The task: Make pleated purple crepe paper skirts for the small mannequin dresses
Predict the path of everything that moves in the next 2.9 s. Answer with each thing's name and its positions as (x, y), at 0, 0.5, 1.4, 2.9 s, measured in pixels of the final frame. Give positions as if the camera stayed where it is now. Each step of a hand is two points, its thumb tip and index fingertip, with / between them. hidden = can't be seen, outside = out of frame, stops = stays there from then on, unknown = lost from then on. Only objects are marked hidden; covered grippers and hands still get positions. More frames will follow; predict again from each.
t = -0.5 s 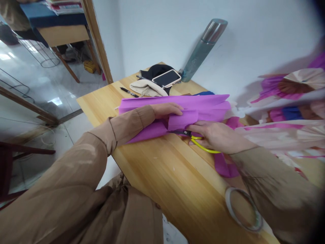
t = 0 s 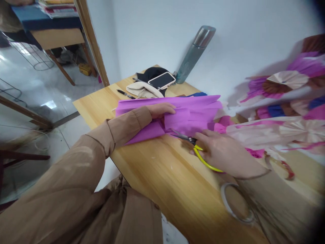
scissors with yellow and red handles: (199, 147) (187, 175) (200, 204) (191, 145)
large purple crepe paper sheet: (169, 115) (172, 118) (169, 121) (160, 128)
small purple crepe paper piece: (178, 122) (186, 119) (197, 163) (197, 163)
left hand: (175, 114)/(178, 115) (184, 116)/(176, 116) (146, 128)/(146, 124) (156, 182)/(156, 166)
right hand: (194, 144)/(191, 140) (190, 182)/(186, 161) (203, 208)/(187, 181) (191, 130)/(191, 140)

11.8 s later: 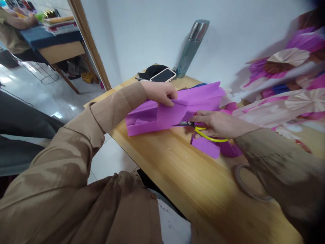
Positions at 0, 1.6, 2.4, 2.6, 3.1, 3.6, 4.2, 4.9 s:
scissors with yellow and red handles: (200, 129) (205, 141) (237, 208) (249, 217) (268, 221) (259, 218) (252, 203) (247, 205)
large purple crepe paper sheet: (173, 108) (182, 112) (194, 122) (194, 122) (194, 122) (193, 129) (189, 130) (187, 130)
small purple crepe paper piece: (171, 114) (186, 121) (219, 151) (230, 161) (258, 180) (240, 176) stops
left hand: (170, 108)/(164, 102) (188, 119)/(186, 110) unknown
right hand: (195, 130)/(186, 123) (196, 142)/(192, 137) (216, 207)/(221, 206) (224, 211)/(233, 216) (240, 209)/(235, 210) (240, 210)/(239, 217) (230, 198)/(233, 204) (227, 203)/(236, 208)

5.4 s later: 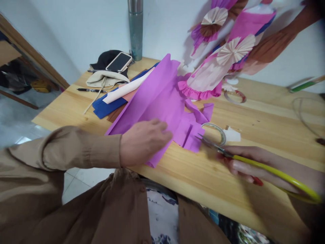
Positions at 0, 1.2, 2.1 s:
scissors with yellow and red handles: hidden (203, 157) (189, 114)
small purple crepe paper piece: hidden (170, 114) (169, 106)
left hand: (158, 141)/(165, 139) (159, 109)/(157, 110) (156, 98)/(153, 101)

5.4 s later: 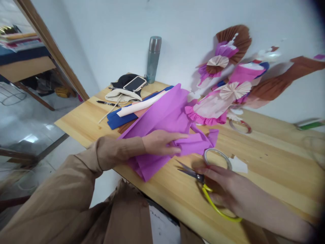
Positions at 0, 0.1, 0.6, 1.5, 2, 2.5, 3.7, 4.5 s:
scissors with yellow and red handles: hidden (206, 182) (208, 182) (209, 181) (209, 181) (209, 180) (240, 178) (278, 175)
large purple crepe paper sheet: (160, 123) (160, 123) (157, 123) (153, 106) (146, 105) (144, 100) (131, 114) (131, 114)
small purple crepe paper piece: (187, 144) (187, 144) (187, 144) (187, 144) (187, 144) (187, 144) (191, 142) (195, 140)
small purple crepe paper piece: (191, 144) (197, 158) (197, 158) (197, 158) (197, 158) (197, 158) (195, 158) (185, 151)
left hand: (182, 151)/(185, 141) (180, 154)/(186, 134) (146, 111)/(148, 109) (160, 108)/(158, 100) (162, 106)/(152, 96) (155, 92)/(144, 85) (189, 148)/(185, 148) (178, 140)/(181, 141)

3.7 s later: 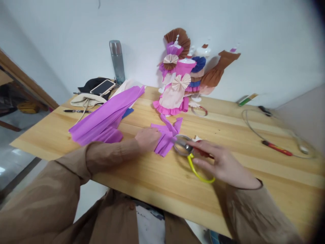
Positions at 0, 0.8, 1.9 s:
scissors with yellow and red handles: (194, 155) (219, 145) hidden
small purple crepe paper piece: (162, 143) (157, 139) hidden
small purple crepe paper piece: (166, 147) (155, 143) hidden
white tape roll: (183, 145) (182, 143) (167, 151)
left hand: (158, 140)/(156, 140) (146, 134)/(151, 135) (163, 151)/(165, 152)
right hand: (193, 156)/(186, 143) (184, 156)/(181, 153) (161, 148)/(171, 147)

